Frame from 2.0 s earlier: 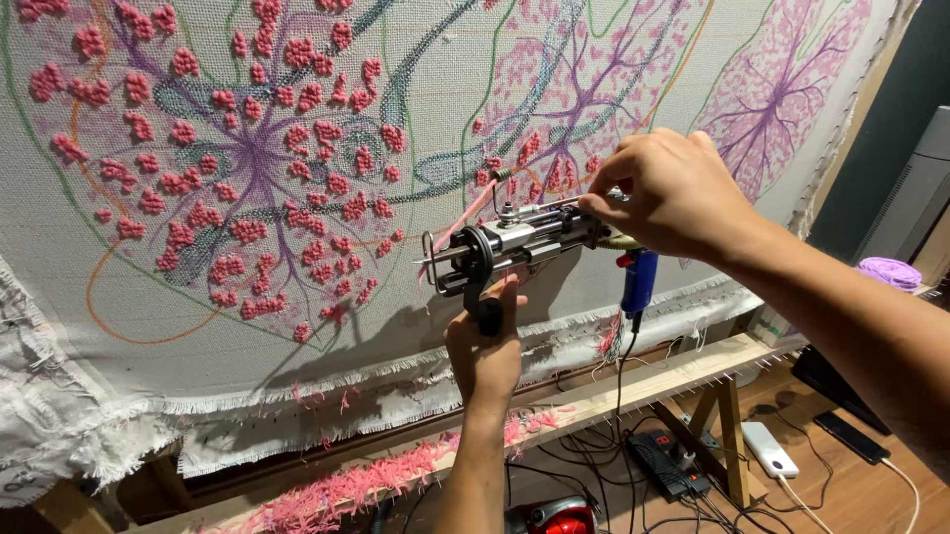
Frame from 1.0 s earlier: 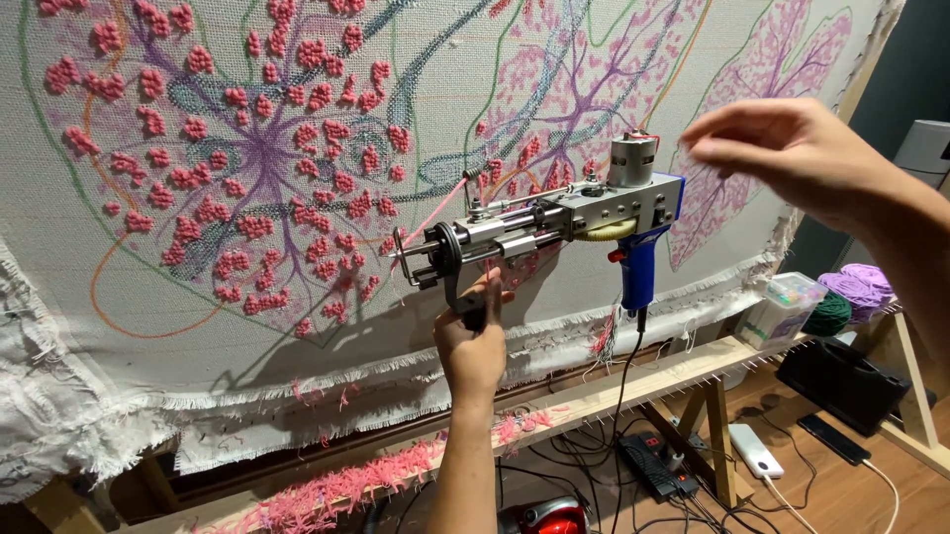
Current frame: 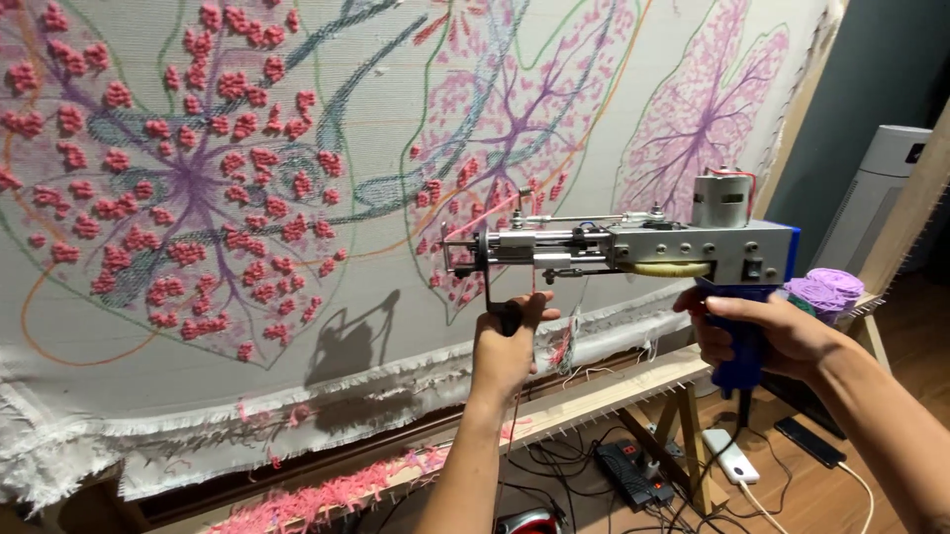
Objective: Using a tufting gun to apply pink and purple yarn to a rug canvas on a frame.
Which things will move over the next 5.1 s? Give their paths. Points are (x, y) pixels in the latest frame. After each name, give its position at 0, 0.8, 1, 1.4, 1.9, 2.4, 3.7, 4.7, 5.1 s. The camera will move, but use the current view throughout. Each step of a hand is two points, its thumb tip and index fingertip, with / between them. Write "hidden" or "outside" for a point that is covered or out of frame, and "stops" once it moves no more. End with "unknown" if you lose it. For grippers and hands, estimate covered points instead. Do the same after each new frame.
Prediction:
silver and blue tufting gun: (653, 249) (756, 218) (750, 213) (737, 214) (679, 205) (652, 194) (769, 201) (658, 198) (659, 184)
left hand: (538, 295)/(551, 297) (605, 250)/(606, 266) (599, 246)/(602, 263) (591, 245)/(596, 258) (562, 224)/(564, 246) (541, 217)/(545, 232) (607, 261)/(615, 265) (567, 236)/(560, 247) (570, 225)/(563, 229)
right hand: (711, 308)/(679, 312) (795, 297)/(769, 294) (790, 293)/(761, 289) (776, 292)/(750, 289) (706, 280)/(698, 279) (664, 269)/(665, 273) (812, 291)/(786, 289) (681, 276)/(684, 275) (677, 260)/(683, 264)

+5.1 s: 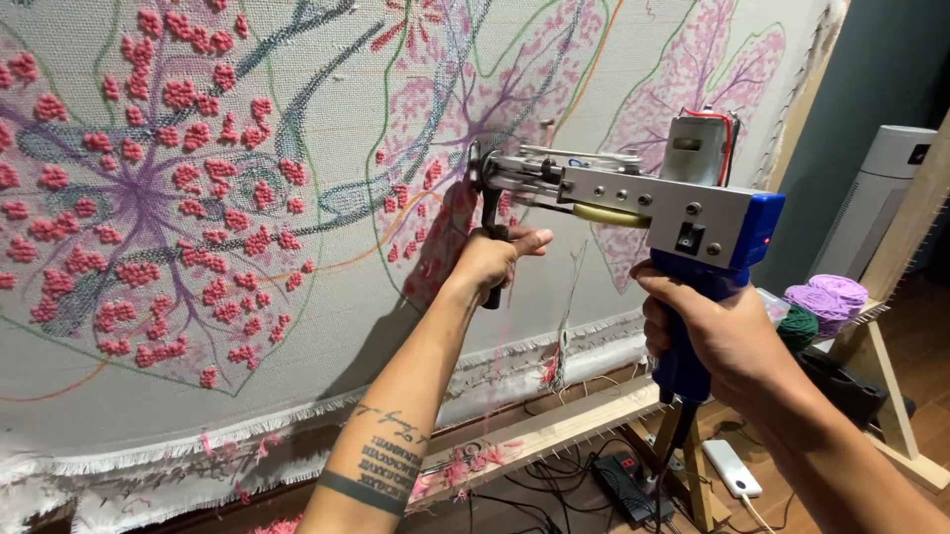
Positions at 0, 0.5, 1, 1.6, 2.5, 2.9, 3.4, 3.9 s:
silver and blue tufting gun: (631, 194) (669, 196) (747, 211) (719, 238) (710, 233) (684, 227) (612, 220) (618, 208)
left hand: (547, 237)/(542, 241) (551, 238)/(562, 243) (590, 259)/(595, 262) (578, 297)/(583, 300) (573, 290)/(575, 297) (573, 281)/(569, 288) (547, 245)/(540, 262) (545, 236)/(543, 244)
right hand: (644, 277)/(652, 279) (697, 284)/(684, 281) (791, 313)/(774, 317) (765, 340)/(740, 332) (753, 336)/(720, 319) (729, 323)/(739, 338) (637, 309)/(624, 300) (643, 296)/(632, 293)

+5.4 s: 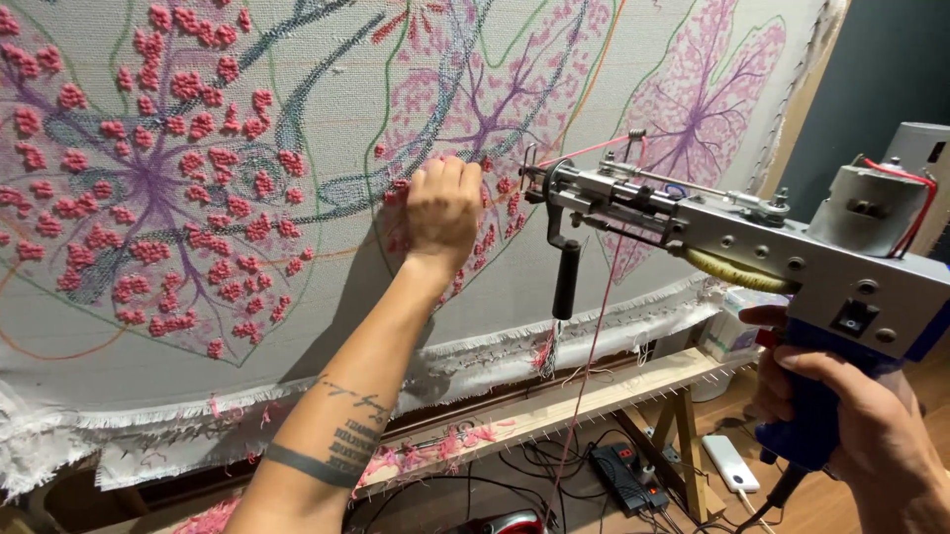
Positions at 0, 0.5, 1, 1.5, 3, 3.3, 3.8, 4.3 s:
silver and blue tufting gun: (742, 242) (732, 251) (731, 247) (726, 217) (646, 174) (670, 189) (737, 242) (735, 237)
left hand: (468, 178)/(470, 179) (596, 272)/(604, 264) (603, 265)/(608, 270) (611, 256)/(609, 266) (568, 200)/(563, 217) (571, 213)/(569, 221) (601, 254)/(613, 259) (494, 178)/(487, 164)
right hand: (798, 356)/(757, 338) (789, 355)/(746, 330) (785, 349)/(738, 334) (774, 316)/(733, 302) (668, 266)/(654, 260) (701, 281)/(673, 260) (777, 350)/(732, 331) (769, 342)/(727, 314)

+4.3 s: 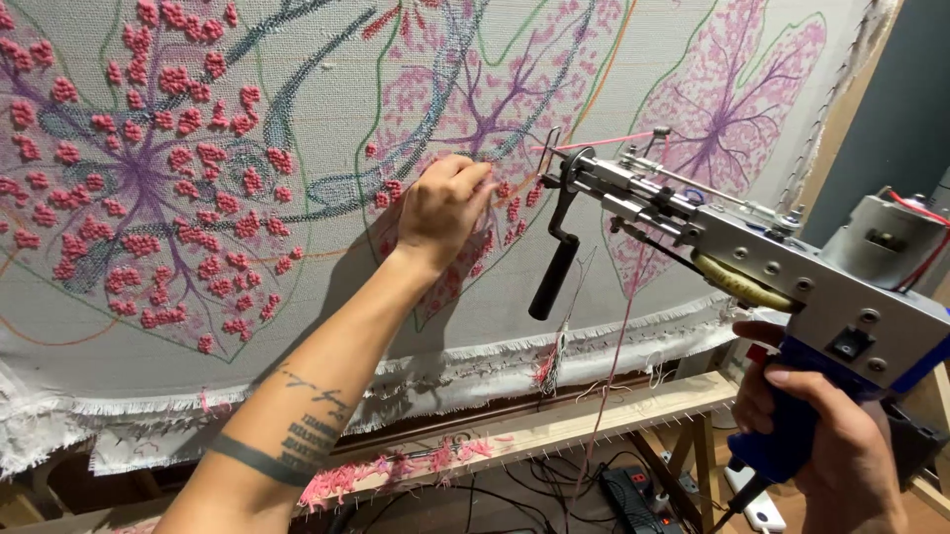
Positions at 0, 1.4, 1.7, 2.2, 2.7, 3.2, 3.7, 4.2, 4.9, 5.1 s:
silver and blue tufting gun: (750, 255) (717, 268) (712, 265) (724, 269) (704, 258) (687, 234) (642, 213) (633, 189) (707, 237) (725, 258)
left hand: (491, 184)/(484, 171) (595, 301)/(589, 298) (599, 283)/(599, 283) (606, 266)/(612, 272) (589, 282)/(595, 285) (585, 257)/(589, 262) (571, 226)/(569, 239) (570, 204)/(568, 214) (583, 248)/(596, 248) (595, 265)/(603, 271)
right hand: (781, 372)/(738, 338) (764, 374)/(731, 366) (755, 369)/(726, 355) (768, 380)/(720, 353) (747, 362)/(705, 339) (727, 335)/(687, 316) (665, 312)/(652, 289) (661, 285)/(655, 276) (754, 344)/(733, 328) (768, 372)/(735, 350)

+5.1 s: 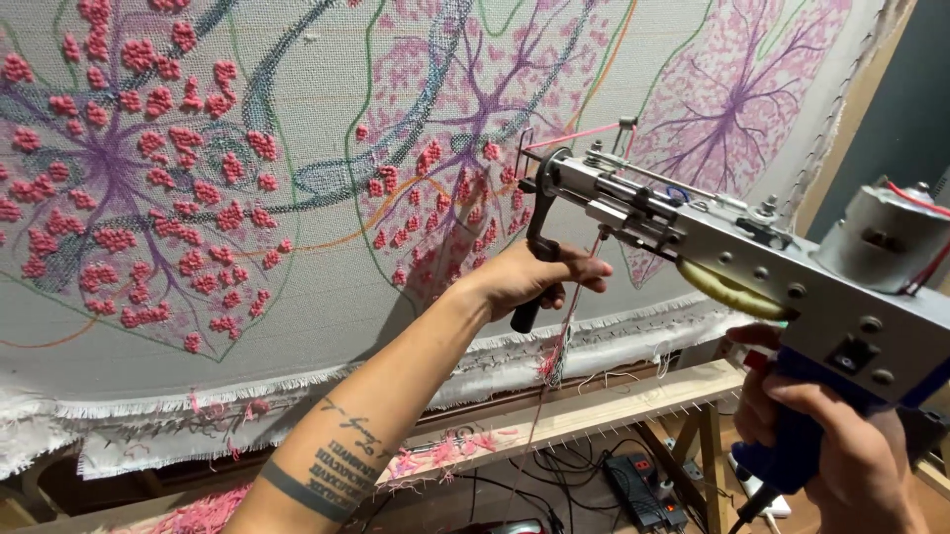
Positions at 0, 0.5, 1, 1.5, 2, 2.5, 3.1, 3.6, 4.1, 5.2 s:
silver and blue tufting gun: (738, 260) (719, 261) (694, 259) (631, 211) (651, 188) (734, 244) (721, 251) (692, 232) (671, 199) (772, 268)
left hand: (595, 267)/(604, 271) (579, 273)/(593, 275) (568, 268)/(582, 272) (558, 222)/(550, 244) (566, 209)/(560, 222) (578, 260)/(601, 262) (582, 274)/(597, 279) (589, 246)/(584, 266) (576, 217)/(569, 231) (616, 265)/(625, 276)
right hand: (783, 385)/(746, 358) (760, 383)/(717, 354) (735, 375)/(704, 355) (658, 319)/(645, 301) (667, 302)/(652, 284) (768, 373)/(725, 352) (760, 373)/(730, 347) (731, 352)/(711, 331) (689, 318)/(670, 301) (809, 409)/(794, 422)

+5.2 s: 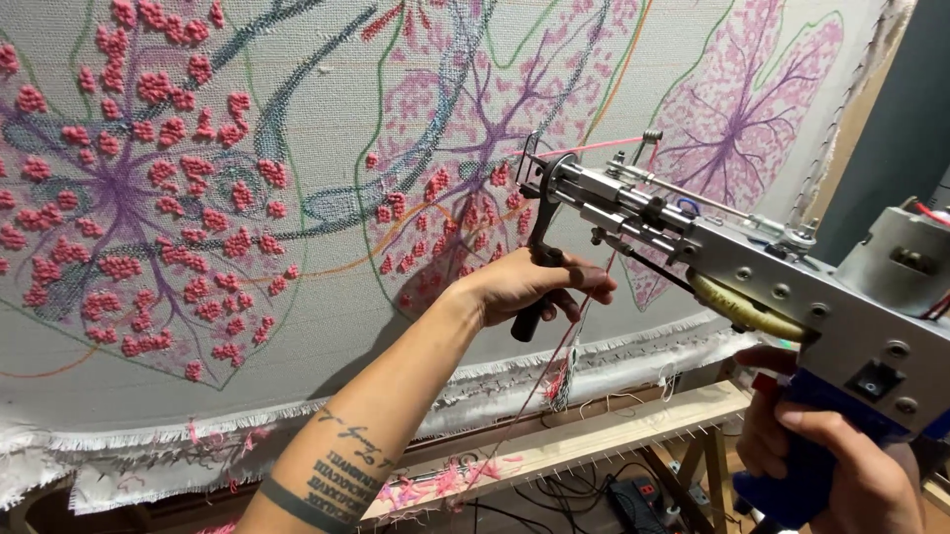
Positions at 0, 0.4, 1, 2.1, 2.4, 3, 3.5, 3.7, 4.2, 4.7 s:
silver and blue tufting gun: (750, 279) (733, 265) (665, 229) (660, 210) (668, 193) (771, 231) (760, 271) (637, 270) (515, 309) (513, 310)
left hand: (597, 278)/(607, 289) (596, 291)/(600, 299) (579, 239)/(580, 257) (573, 221)/(579, 230) (579, 211)/(581, 226) (600, 254)/(622, 254) (593, 264)/(604, 276) (510, 299)/(529, 305) (412, 349)/(420, 336) (407, 349)/(408, 333)
right hand: (791, 417)/(778, 431) (785, 399)/(755, 383) (703, 336)/(679, 314) (682, 313)/(669, 302) (692, 299)/(674, 288) (821, 355)/(793, 371) (821, 372)/(766, 346) (779, 310)/(707, 250) (545, 176)/(541, 167) (515, 148)/(515, 143)

